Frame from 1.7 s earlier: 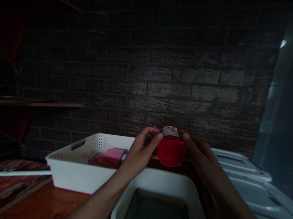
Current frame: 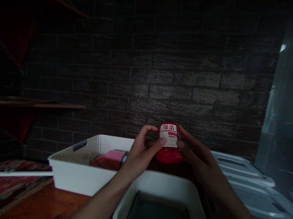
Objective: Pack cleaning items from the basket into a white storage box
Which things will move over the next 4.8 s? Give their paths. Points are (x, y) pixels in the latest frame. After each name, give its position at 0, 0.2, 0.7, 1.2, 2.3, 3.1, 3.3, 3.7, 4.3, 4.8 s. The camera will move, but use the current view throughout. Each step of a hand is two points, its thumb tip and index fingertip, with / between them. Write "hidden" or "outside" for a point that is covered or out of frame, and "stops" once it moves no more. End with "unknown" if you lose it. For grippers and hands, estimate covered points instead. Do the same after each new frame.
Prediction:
red bottle with white label: (170, 142) (169, 141) (164, 141) (166, 143) (171, 187) (172, 194) (176, 181) (171, 179) (173, 194) (172, 181)
left hand: (163, 138)/(158, 131) (169, 147)/(156, 125) (170, 154)/(162, 127) (170, 157)/(163, 128) (172, 218)/(157, 151) outside/(168, 173) (162, 186)/(154, 162) (171, 188)/(174, 179) (170, 205)/(170, 179) (167, 196)/(170, 167)
right hand: (181, 143)/(179, 128) (179, 147)/(181, 125) (179, 154)/(177, 130) (179, 154)/(176, 130) outside/(187, 165) outside/(181, 183) (183, 196)/(185, 174) (166, 218)/(174, 174) (196, 211)/(194, 165) (184, 203)/(172, 170)

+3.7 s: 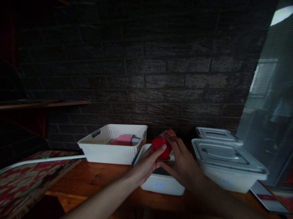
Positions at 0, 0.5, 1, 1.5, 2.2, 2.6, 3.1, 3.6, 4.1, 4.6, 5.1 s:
red bottle with white label: (164, 143) (165, 149) (165, 144) (164, 157) (166, 160) stops
left hand: (164, 146)/(166, 144) (164, 154)/(164, 144) (162, 151)/(164, 137) (160, 160)/(163, 150) (158, 162)/(165, 155) (159, 159)/(165, 155) (159, 160)/(161, 160) (159, 159)/(162, 160) (159, 160)/(161, 158) stops
right hand: (162, 161)/(166, 140) (177, 155)/(178, 133) (172, 154)/(166, 139) (166, 165)/(166, 154) (170, 166)/(169, 159) (171, 165)/(170, 159) (171, 161)/(168, 161) (172, 161)/(169, 160) (171, 162)/(169, 159) (170, 163)/(169, 159) (168, 164)/(168, 159)

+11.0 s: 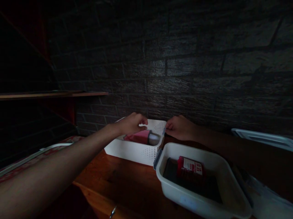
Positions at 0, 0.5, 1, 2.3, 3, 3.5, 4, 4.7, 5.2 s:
yellow and green sponge: hidden hidden (147, 137) (238, 109) (231, 115) (232, 118) (219, 123) (225, 120) (222, 122)
left hand: (146, 128)/(148, 126) (144, 144)/(144, 142) (142, 139)/(143, 135) (216, 119)/(214, 99) (221, 118)/(212, 102) (198, 108)/(205, 105) unknown

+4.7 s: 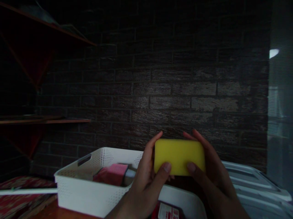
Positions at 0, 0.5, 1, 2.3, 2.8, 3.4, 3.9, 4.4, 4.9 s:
left hand: (167, 162)/(160, 136) (160, 154)/(160, 140) (167, 160)/(162, 139) (165, 165)/(172, 153) (169, 167)/(173, 153) (172, 167)/(171, 150) (171, 167)/(169, 151) (171, 169)/(170, 157) (168, 159)/(163, 145)
right hand: (194, 164)/(197, 139) (196, 160)/(194, 140) (195, 158)/(194, 139) (196, 168)/(192, 146) (192, 161)/(189, 143) (190, 156)/(184, 147) (191, 169)/(187, 146) (188, 169)/(184, 146) (187, 162)/(190, 149)

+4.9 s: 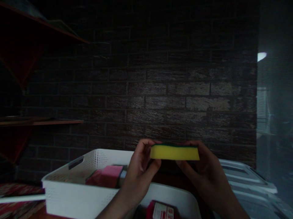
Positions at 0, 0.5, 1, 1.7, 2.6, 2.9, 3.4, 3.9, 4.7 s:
yellow and green sponge: (175, 152) (175, 159) (174, 161) (170, 157) (167, 165) (169, 167) (167, 167) (164, 163) outside
left hand: (162, 158)/(156, 144) (168, 165)/(170, 150) (165, 166)/(168, 153) (164, 173)/(169, 155) (154, 156)/(158, 150) (164, 170)/(162, 152) (152, 151)/(156, 153) (150, 149)/(154, 146) (156, 213)/(160, 204)
right hand: (180, 161)/(183, 148) (186, 169)/(176, 153) (188, 172)/(178, 154) (172, 176)/(177, 144) (178, 190)/(179, 148) (167, 182)/(175, 150) (187, 161)/(179, 146) (177, 163)/(174, 145) outside/(173, 218)

